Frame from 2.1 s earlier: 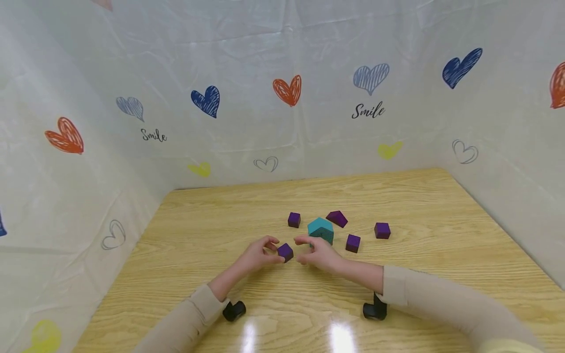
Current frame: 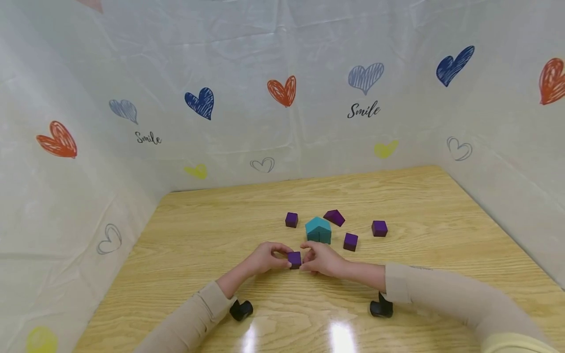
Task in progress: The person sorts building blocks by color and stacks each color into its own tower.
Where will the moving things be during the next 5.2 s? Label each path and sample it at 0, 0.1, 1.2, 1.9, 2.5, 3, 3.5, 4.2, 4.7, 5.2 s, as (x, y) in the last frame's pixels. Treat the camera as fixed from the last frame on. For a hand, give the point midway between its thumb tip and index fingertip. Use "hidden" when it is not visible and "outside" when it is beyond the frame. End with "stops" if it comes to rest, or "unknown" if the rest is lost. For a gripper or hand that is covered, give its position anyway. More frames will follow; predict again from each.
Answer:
purple cube: (350, 241) (350, 241) (349, 245) (342, 252) (325, 261) (314, 262) stops
right hand: (298, 261) (302, 263) (352, 247) (344, 253) (326, 262) (314, 263) (311, 262) (311, 261) (310, 261) (326, 250)

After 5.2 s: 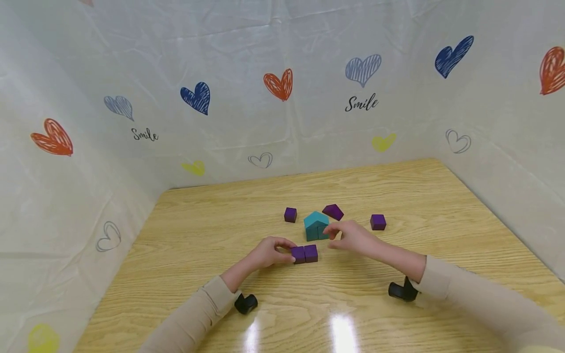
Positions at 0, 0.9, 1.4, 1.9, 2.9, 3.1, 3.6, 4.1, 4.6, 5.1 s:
purple cube: (378, 223) (378, 223) (377, 222) (377, 224) (353, 230) (345, 234) (323, 242) (312, 245) stops
right hand: (326, 242) (379, 217) (380, 222) (380, 223) (355, 231) (347, 235) (324, 244) (312, 248) (310, 249) (312, 255)

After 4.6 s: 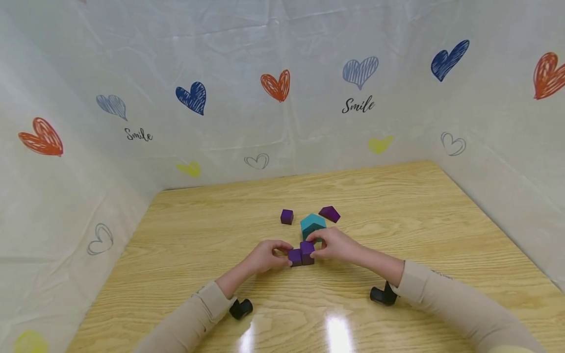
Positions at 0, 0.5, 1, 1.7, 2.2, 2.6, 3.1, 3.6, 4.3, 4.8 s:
purple cube: (287, 217) (287, 217) (287, 217) (287, 217) (287, 217) (287, 217) (287, 216) (286, 218) (285, 231) (288, 239)
left hand: (290, 258) (289, 259) (289, 257) (287, 253) (285, 241) (280, 215) (286, 215) (285, 219) (285, 233) (287, 242)

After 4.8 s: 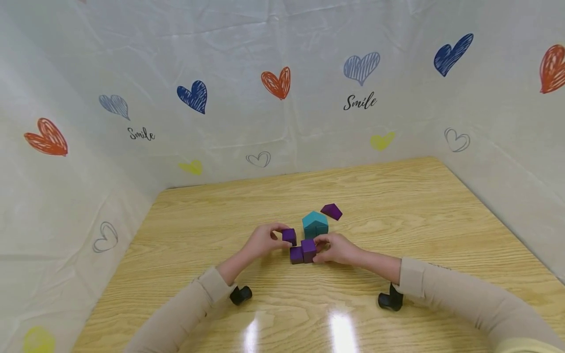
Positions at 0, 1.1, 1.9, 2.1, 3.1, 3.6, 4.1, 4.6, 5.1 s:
purple cube: (290, 236) (294, 248) stops
left hand: (288, 240) (295, 251) (290, 256) (290, 256) (291, 258) (289, 254) stops
right hand: (310, 254) (309, 257) (311, 257) (311, 257) (311, 257) (329, 244) (339, 211) (335, 213) (335, 213)

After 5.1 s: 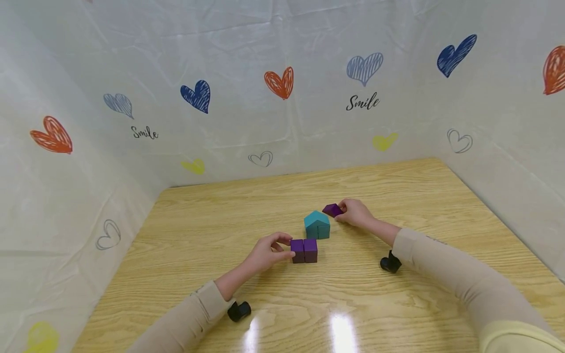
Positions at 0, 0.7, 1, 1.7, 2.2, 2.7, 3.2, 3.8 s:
purple triangular block: (333, 210) (333, 209) (333, 208) (334, 202) (324, 214) (312, 229) (306, 239) (303, 242)
right hand: (336, 213) (334, 214) (336, 212) (339, 206) (329, 220) (317, 236) (309, 243) (307, 247)

